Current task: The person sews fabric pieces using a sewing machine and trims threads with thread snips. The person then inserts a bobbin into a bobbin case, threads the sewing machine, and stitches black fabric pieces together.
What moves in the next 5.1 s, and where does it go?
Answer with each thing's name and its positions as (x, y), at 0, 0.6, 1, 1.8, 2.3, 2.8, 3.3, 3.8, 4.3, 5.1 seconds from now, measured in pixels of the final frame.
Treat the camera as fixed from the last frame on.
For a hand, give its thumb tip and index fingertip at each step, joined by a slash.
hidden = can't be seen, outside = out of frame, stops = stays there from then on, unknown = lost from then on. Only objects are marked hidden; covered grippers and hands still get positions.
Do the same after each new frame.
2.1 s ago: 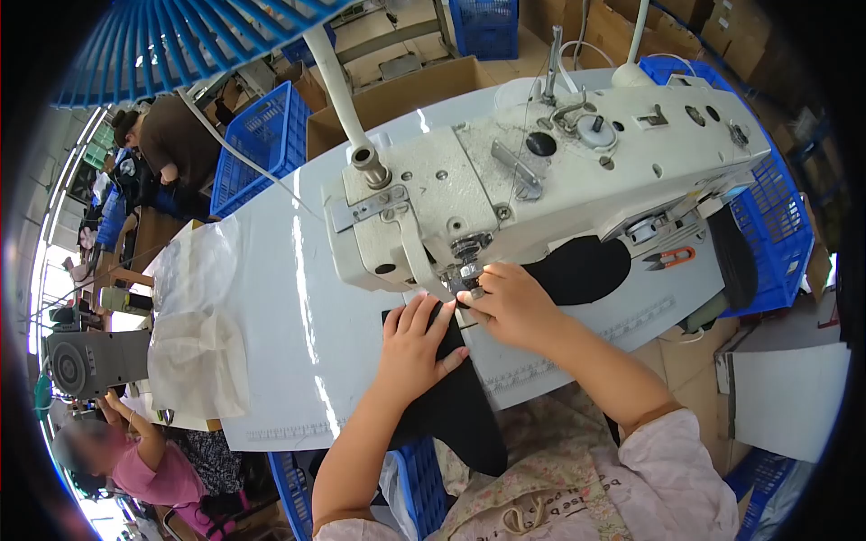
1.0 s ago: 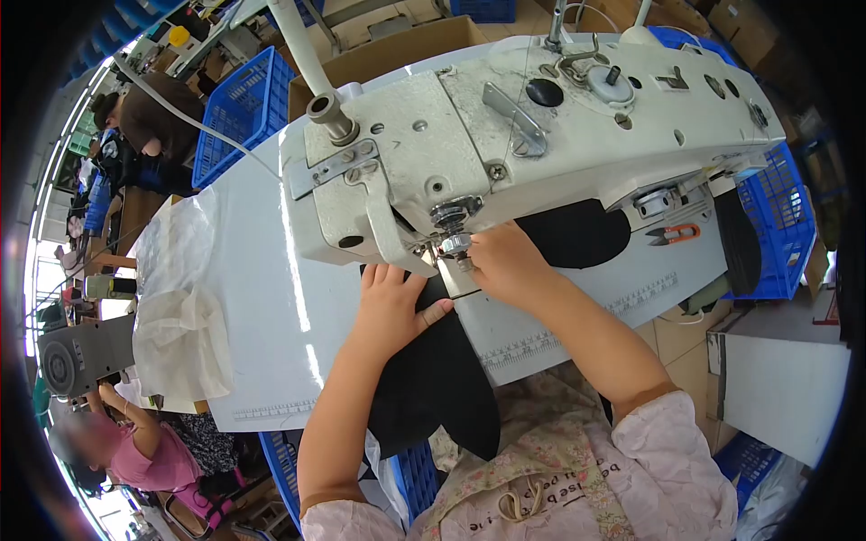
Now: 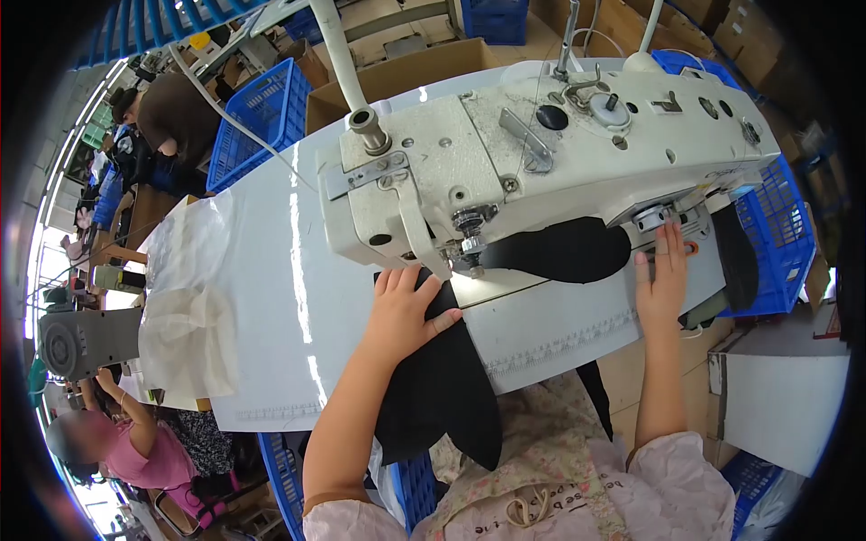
large angular black fabric piece: (436, 379) (435, 381) (435, 380) (436, 381) (436, 380) (436, 380) (436, 379) (435, 379) (436, 379) (423, 393)
left hand: (459, 310)/(436, 281) (460, 314)/(445, 272) (460, 312)/(436, 280) (460, 311)/(435, 280) (461, 315)/(440, 273) (462, 316)/(441, 273) (464, 315)/(441, 272) (462, 316)/(441, 273) (461, 315)/(439, 274) (444, 339)/(429, 287)

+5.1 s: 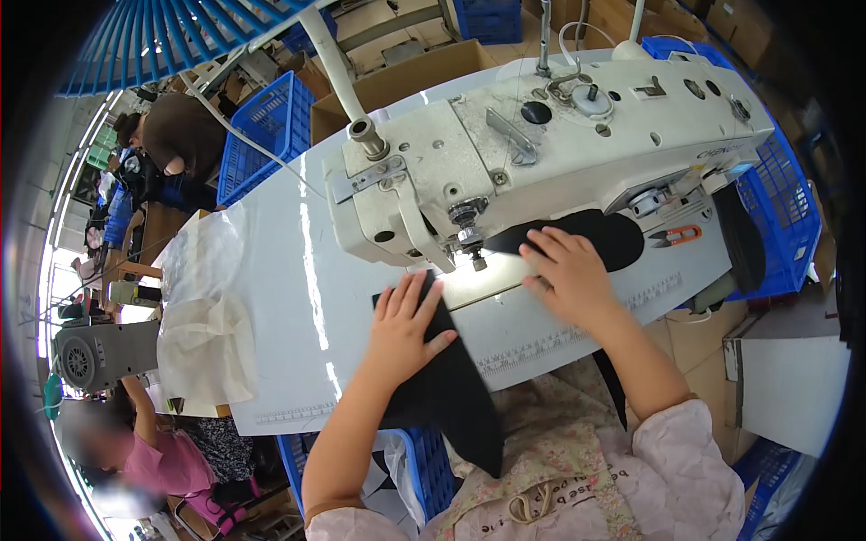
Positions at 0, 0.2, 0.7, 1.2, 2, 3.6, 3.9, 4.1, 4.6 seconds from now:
large angular black fabric piece: (436, 387) (398, 373) (347, 337) stops
small red tool: hidden hidden hidden (424, 303) (426, 259) (439, 268) (432, 269) stops
left hand: (454, 333)/(437, 283) (401, 315)/(382, 270) (340, 238)/(333, 206) (426, 309)/(423, 302) (436, 255)/(428, 250) (450, 279)/(436, 277) (443, 271)/(432, 271) (440, 270)/(430, 274) (450, 275)/(443, 276)
right hand: (529, 281)/(528, 247) (529, 262)/(532, 224) (491, 421)/(487, 407) (490, 454)/(481, 448) (503, 464)/(496, 459) (357, 324)/(420, 236) (362, 326)/(416, 244) (375, 334)/(408, 251) (422, 326)/(426, 319)

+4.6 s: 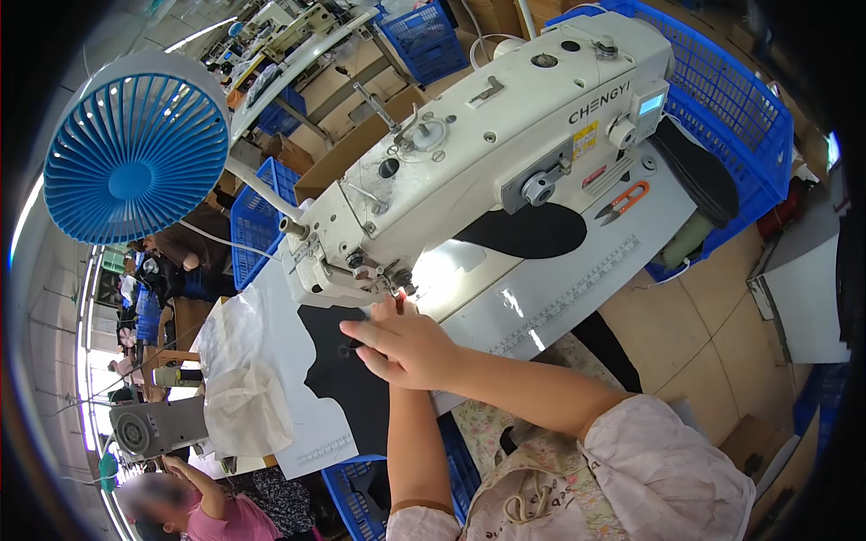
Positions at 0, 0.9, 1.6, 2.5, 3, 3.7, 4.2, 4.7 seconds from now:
large angular black fabric piece: (346, 375) (346, 375) (346, 375) (323, 366) (381, 374) (435, 395) stops
rounded black fabric piece: (526, 230) (526, 230) (526, 230) (525, 238) (514, 238) (522, 255) (509, 255) (507, 250)
left hand: (415, 303)/(410, 306) (388, 292)/(378, 282) (403, 322)/(388, 302) (357, 377)/(348, 375) (411, 418)/(396, 380) (441, 350)/(409, 315) (444, 342)/(416, 307) (443, 339)/(416, 306)
right hand: (364, 343)/(365, 338) (427, 313)/(417, 300) (447, 324)/(444, 319) (480, 268)/(473, 251) (422, 390)/(405, 368) (466, 287)/(463, 280) (451, 307)/(435, 301) (444, 303)/(433, 299)

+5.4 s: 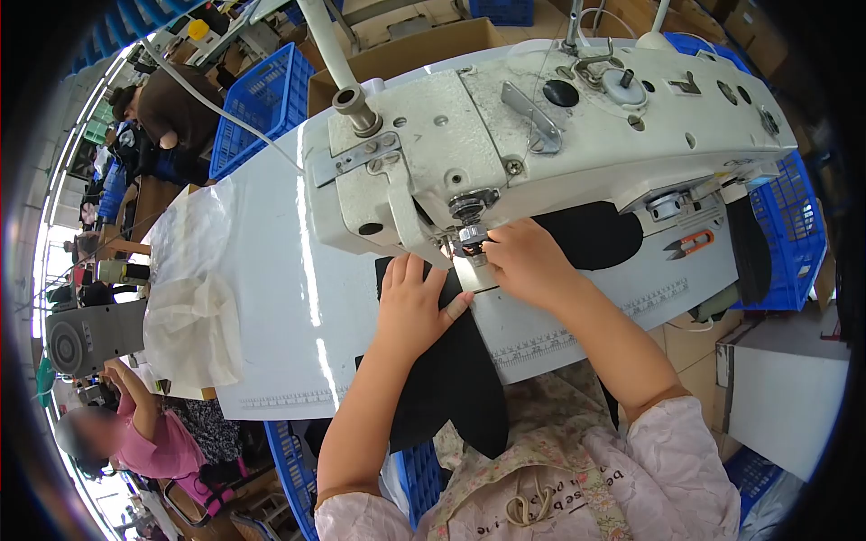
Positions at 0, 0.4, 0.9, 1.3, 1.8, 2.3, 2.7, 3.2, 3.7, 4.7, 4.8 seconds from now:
large angular black fabric piece: (438, 372) (440, 371) (440, 371) (439, 372) (440, 372) (441, 370) (430, 363) (405, 348) (393, 340) (399, 332) (397, 333)
rounded black fabric piece: (578, 237) (578, 236) (571, 237) (571, 237) (571, 237) (578, 235) (577, 251) (570, 278) (519, 296) (499, 294) (498, 295)
left hand: (472, 297)/(445, 259) (472, 298)/(446, 259) (471, 298)/(449, 262) (471, 298)/(449, 262) (472, 297)/(449, 263) (471, 297)/(444, 258) (461, 291)/(432, 252) (463, 312)/(443, 263) (462, 331)/(450, 275) (473, 379)/(464, 351) (471, 375)/(464, 351)
right hand: (491, 260)/(478, 250) (489, 261)/(480, 252) (655, 238)/(684, 208) (648, 244)/(678, 210) (652, 241)/(679, 207) (497, 260)/(487, 244) (496, 266)/(485, 251) (495, 284)/(486, 258) (490, 317)/(483, 282) (540, 375)/(523, 353) (541, 374)/(524, 352)

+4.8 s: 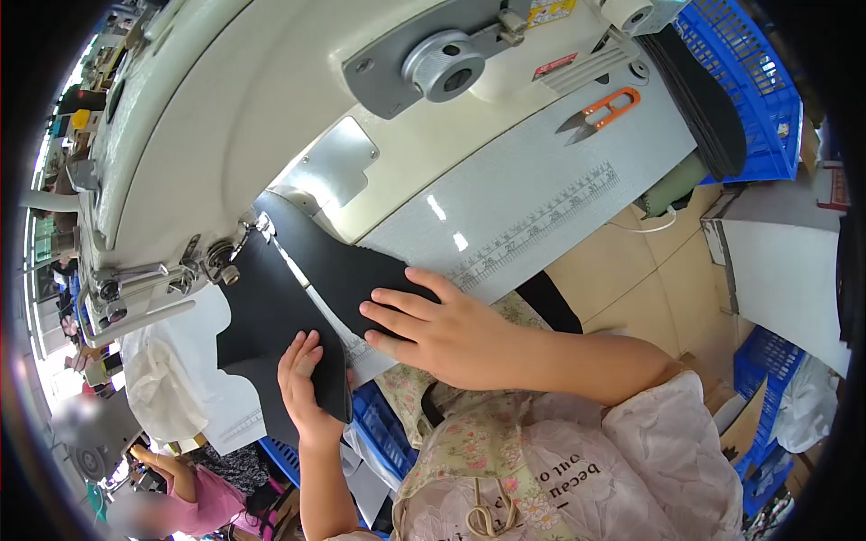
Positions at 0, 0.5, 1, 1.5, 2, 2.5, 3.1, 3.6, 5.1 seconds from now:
large angular black fabric piece: (271, 344) (271, 340) (266, 334) (259, 321) (261, 319) (249, 319) (252, 335) stops
rounded black fabric piece: (342, 270) (346, 278) (344, 273) (334, 263) (329, 263) (334, 235) (357, 240) stops
left hand: (348, 367)/(320, 349) (321, 380)/(313, 366) (316, 379)/(315, 362) (302, 361)/(305, 345) (311, 351)/(308, 338) (290, 343)/(290, 336) (281, 405)/(243, 385) (279, 399)/(259, 385) (281, 401)/(262, 387)
right hand: (415, 353)/(378, 335) (403, 357)/(378, 343) (396, 350)/(361, 337) (383, 333)/(349, 319) (384, 330)/(357, 315) (383, 304)/(357, 285) (411, 449)/(388, 436) (325, 367)/(318, 365) (285, 297)/(275, 299)

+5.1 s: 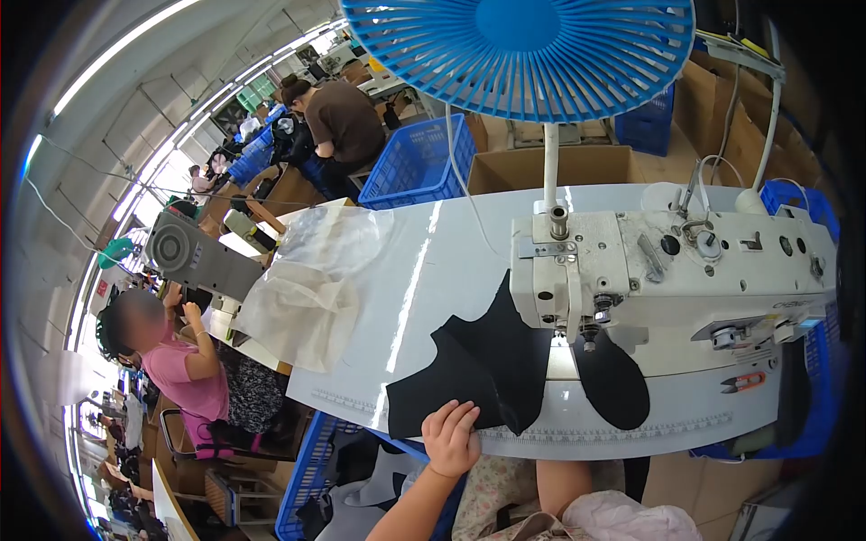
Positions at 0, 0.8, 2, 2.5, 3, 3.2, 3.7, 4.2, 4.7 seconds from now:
metal bobbin case: hidden (553, 491) outside (571, 528) (611, 503) (618, 497) (609, 496) stops
bobbin with black thread: (773, 361) (773, 361) (773, 361) (773, 361) (773, 361) (773, 361) (774, 365) (776, 369) (764, 423)
left hand: (468, 427)/(476, 409) (471, 428)/(477, 419) (547, 538)/(565, 534) (564, 536)/(580, 522) (599, 495)/(616, 489) (611, 494)/(625, 486) (597, 491)/(613, 487) stops
right hand: (509, 368)/(498, 363) (561, 495)/(565, 489) outside/(571, 540) (576, 534)/(575, 521) (608, 517)/(625, 497) (620, 513)/(637, 491) (777, 364)/(780, 369) (772, 374)/(781, 373) (757, 434)/(769, 431)

